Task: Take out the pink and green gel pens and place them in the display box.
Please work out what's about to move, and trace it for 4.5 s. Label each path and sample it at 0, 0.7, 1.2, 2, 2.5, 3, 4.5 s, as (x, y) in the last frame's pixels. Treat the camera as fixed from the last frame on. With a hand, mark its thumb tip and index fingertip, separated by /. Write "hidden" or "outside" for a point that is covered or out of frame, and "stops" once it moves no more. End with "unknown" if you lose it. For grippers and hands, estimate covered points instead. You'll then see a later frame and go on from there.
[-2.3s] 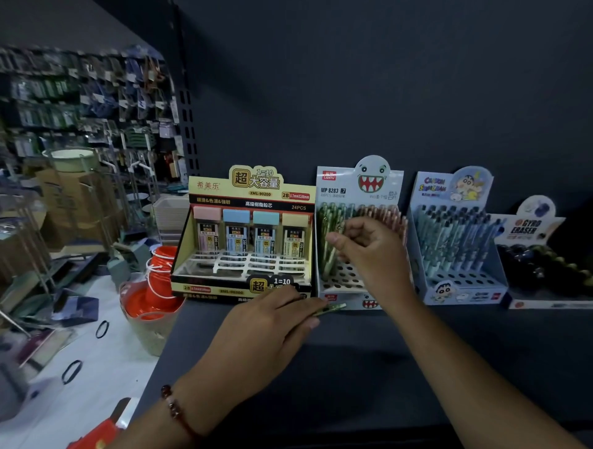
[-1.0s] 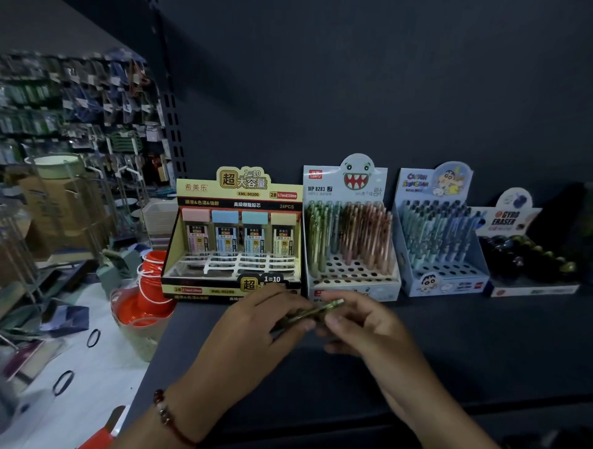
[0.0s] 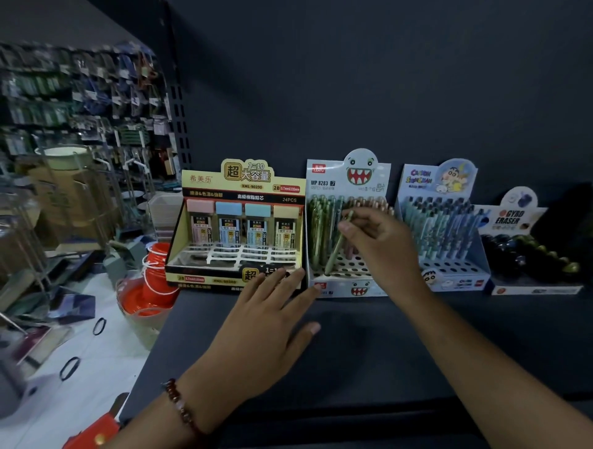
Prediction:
left hand: (314, 321)/(314, 286) (316, 322)/(317, 291) (434, 371)/(433, 334) unknown
right hand: (342, 224)/(345, 212) (326, 226)/(332, 215) (435, 272)/(426, 246) unknown

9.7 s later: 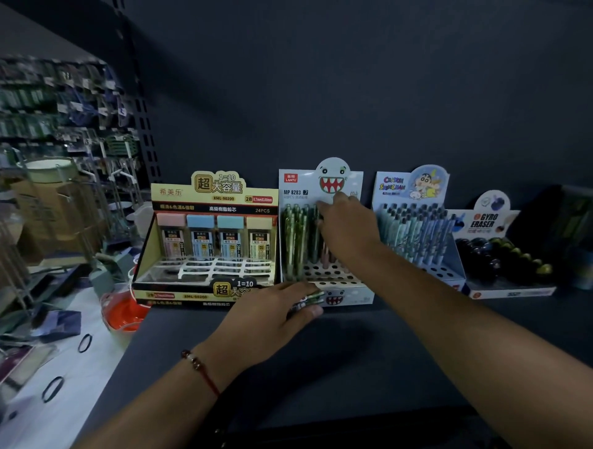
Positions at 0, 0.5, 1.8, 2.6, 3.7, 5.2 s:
mint green gel pen: (310, 301) (300, 291) (354, 238) (314, 239) (318, 235) hidden
green gel pen: (307, 298) (299, 287) (307, 301) (322, 310) (303, 296) (311, 255)
left hand: (320, 305)/(318, 281) (315, 297)/(314, 270) (315, 305)/(323, 285) (323, 313)/(330, 297) (305, 296)/(309, 280) (315, 349)/(315, 315)
right hand: (327, 219)/(323, 201) (331, 255)/(328, 236) (390, 221)/(383, 208) (324, 216)/(317, 196) (319, 226)/(320, 198) (312, 228)/(317, 215)

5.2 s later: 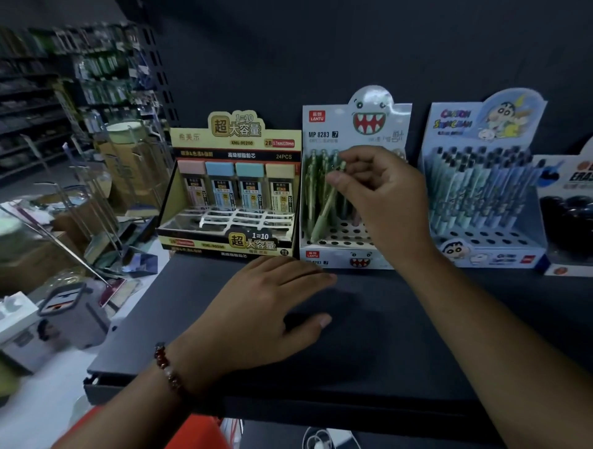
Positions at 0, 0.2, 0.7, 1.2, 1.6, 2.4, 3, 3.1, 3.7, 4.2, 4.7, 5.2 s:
green gel pen: (326, 206) (316, 207) (307, 204) hidden hidden hidden hidden hidden hidden hidden hidden hidden
left hand: (325, 311)/(330, 275) (328, 317)/(334, 281) (352, 346)/(370, 308) outside unknown
right hand: (331, 174)/(339, 158) (314, 182)/(321, 162) (351, 202)/(354, 163) outside unknown

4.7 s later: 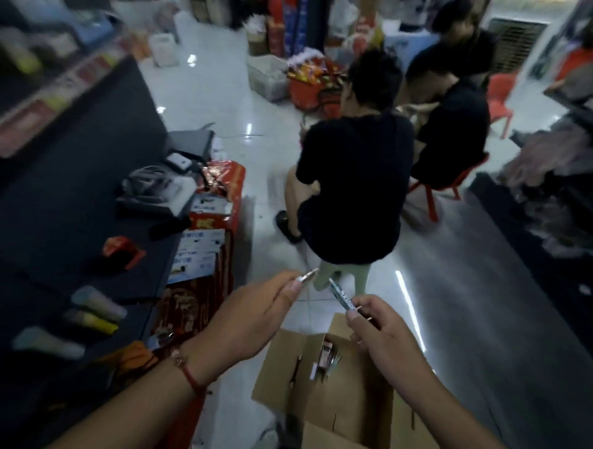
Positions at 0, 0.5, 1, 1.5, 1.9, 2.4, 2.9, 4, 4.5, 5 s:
mint green gel pen: (344, 299) outside hidden hidden hidden hidden hidden hidden hidden hidden
pink gel pen: (306, 276) outside hidden hidden hidden hidden hidden hidden hidden hidden
mint green gel pen: (299, 369) outside hidden hidden hidden hidden hidden hidden hidden hidden
left hand: (301, 280)/(306, 284) outside unknown
right hand: (348, 314)/(343, 311) outside unknown

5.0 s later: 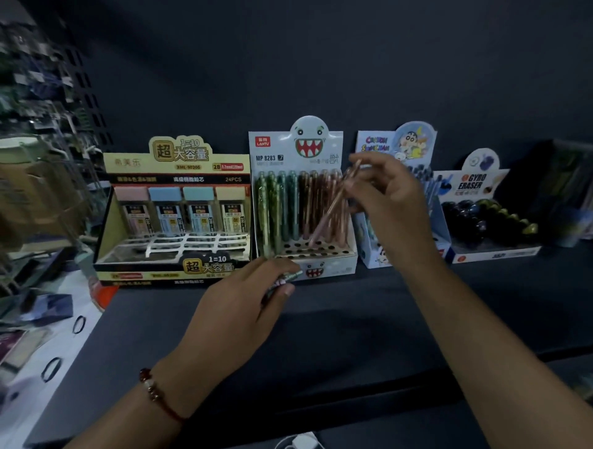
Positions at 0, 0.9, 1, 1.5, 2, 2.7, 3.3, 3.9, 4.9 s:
pink gel pen: (334, 206) (321, 212) (321, 213) hidden hidden hidden hidden hidden hidden
mint green gel pen: (284, 280) (293, 284) (293, 285) (291, 288) (275, 268) (278, 289) (322, 205) (291, 214) hidden
left hand: (293, 285)/(301, 265) (297, 291)/(307, 272) (297, 290)/(308, 272) (300, 293)/(311, 273) (278, 275)/(288, 242) (283, 291)/(293, 265) (282, 329)/(288, 279) (286, 333)/(292, 287) outside
right hand: (350, 181)/(348, 160) (325, 197)/(325, 174) (324, 196)/(324, 175) (323, 203)/(325, 173) (315, 224)/(318, 199) (283, 289)/(281, 275) (340, 180)/(337, 174) (288, 200)/(297, 186) outside

